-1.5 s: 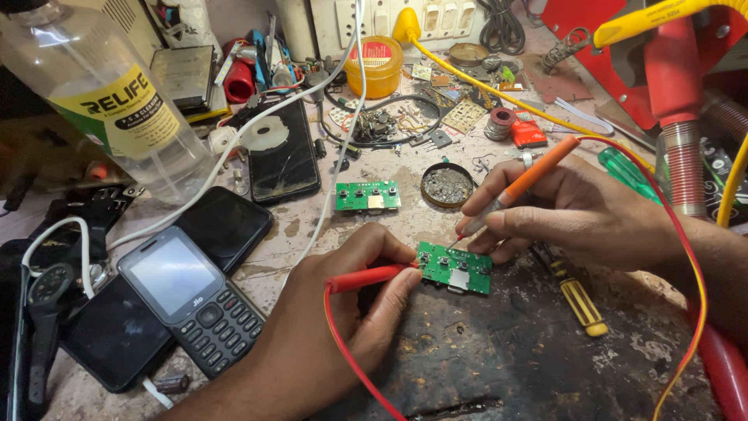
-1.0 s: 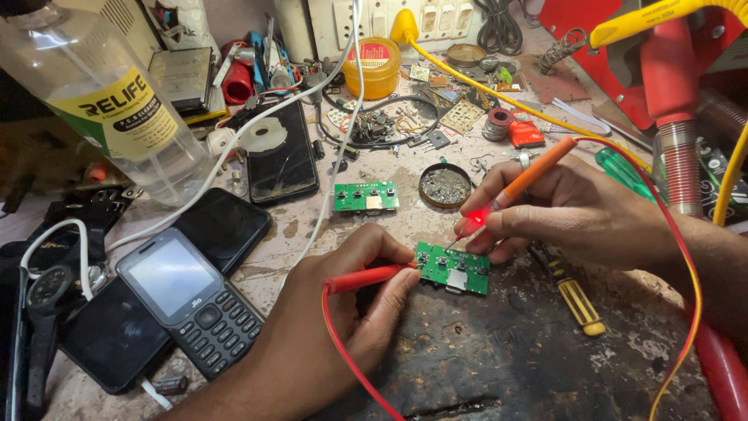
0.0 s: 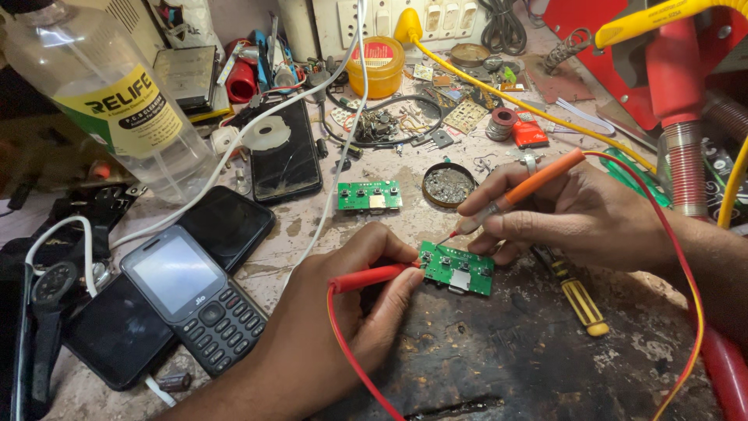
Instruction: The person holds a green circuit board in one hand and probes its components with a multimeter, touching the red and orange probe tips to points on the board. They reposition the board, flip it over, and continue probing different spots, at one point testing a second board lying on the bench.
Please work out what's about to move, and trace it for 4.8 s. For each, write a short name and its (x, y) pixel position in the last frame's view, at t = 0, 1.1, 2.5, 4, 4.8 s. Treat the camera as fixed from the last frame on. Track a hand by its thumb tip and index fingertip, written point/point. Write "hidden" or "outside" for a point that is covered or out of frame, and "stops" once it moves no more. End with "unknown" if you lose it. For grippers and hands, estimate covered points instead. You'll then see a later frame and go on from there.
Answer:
orange test probe with indicator light: (519, 193) (516, 196) (571, 229) (533, 294) (537, 238)
right hand: (496, 225)/(467, 216) (494, 228)/(466, 219) (511, 268)/(497, 249) (493, 299)/(467, 260) (507, 258)/(495, 246)

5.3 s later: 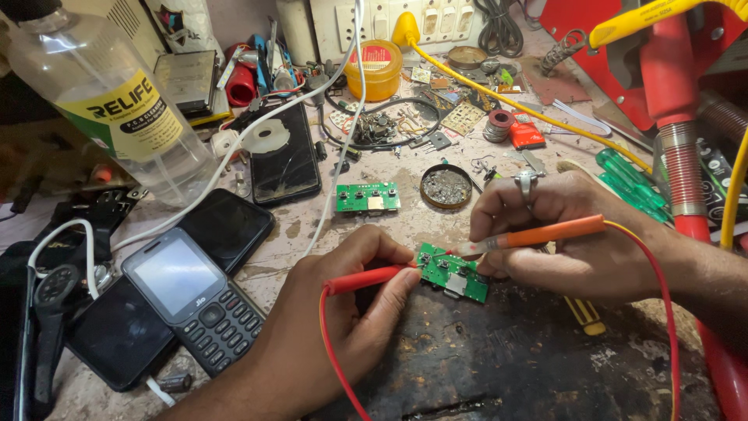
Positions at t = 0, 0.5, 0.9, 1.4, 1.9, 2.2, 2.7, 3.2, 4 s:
orange test probe with indicator light: (529, 237) (527, 237) (527, 237) (534, 216) (531, 218) (530, 217) (531, 216) (544, 209) (537, 211)
right hand: (497, 262)/(485, 247) (497, 263)/(481, 252) (494, 267)/(481, 251) (499, 252)/(491, 241) (501, 255)/(489, 248) (501, 249)/(488, 246) (498, 257)/(481, 251) (509, 249)/(495, 249) (515, 252)/(493, 247)

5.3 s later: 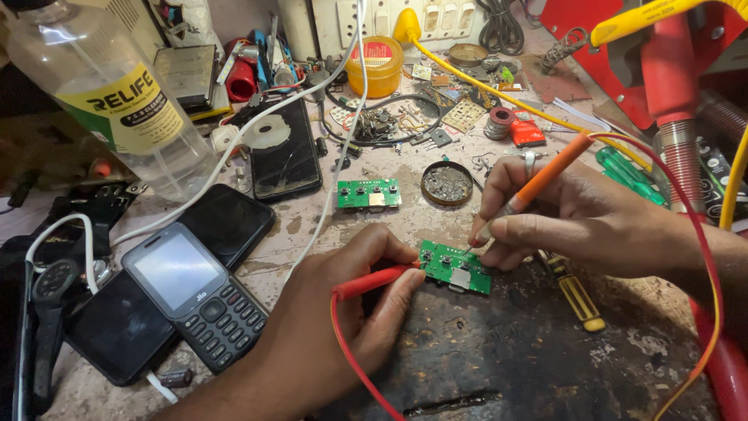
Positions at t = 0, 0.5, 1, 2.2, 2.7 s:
red test probe: (373, 281) (375, 279) (378, 278) (389, 275) (385, 278)
orange test probe with indicator light: (528, 193) (528, 194) (521, 192) (481, 179) (481, 179)
right hand: (498, 228)/(492, 224) (490, 234)/(489, 230) (483, 230)/(471, 226) (463, 195)/(448, 207) (464, 197)/(453, 215)

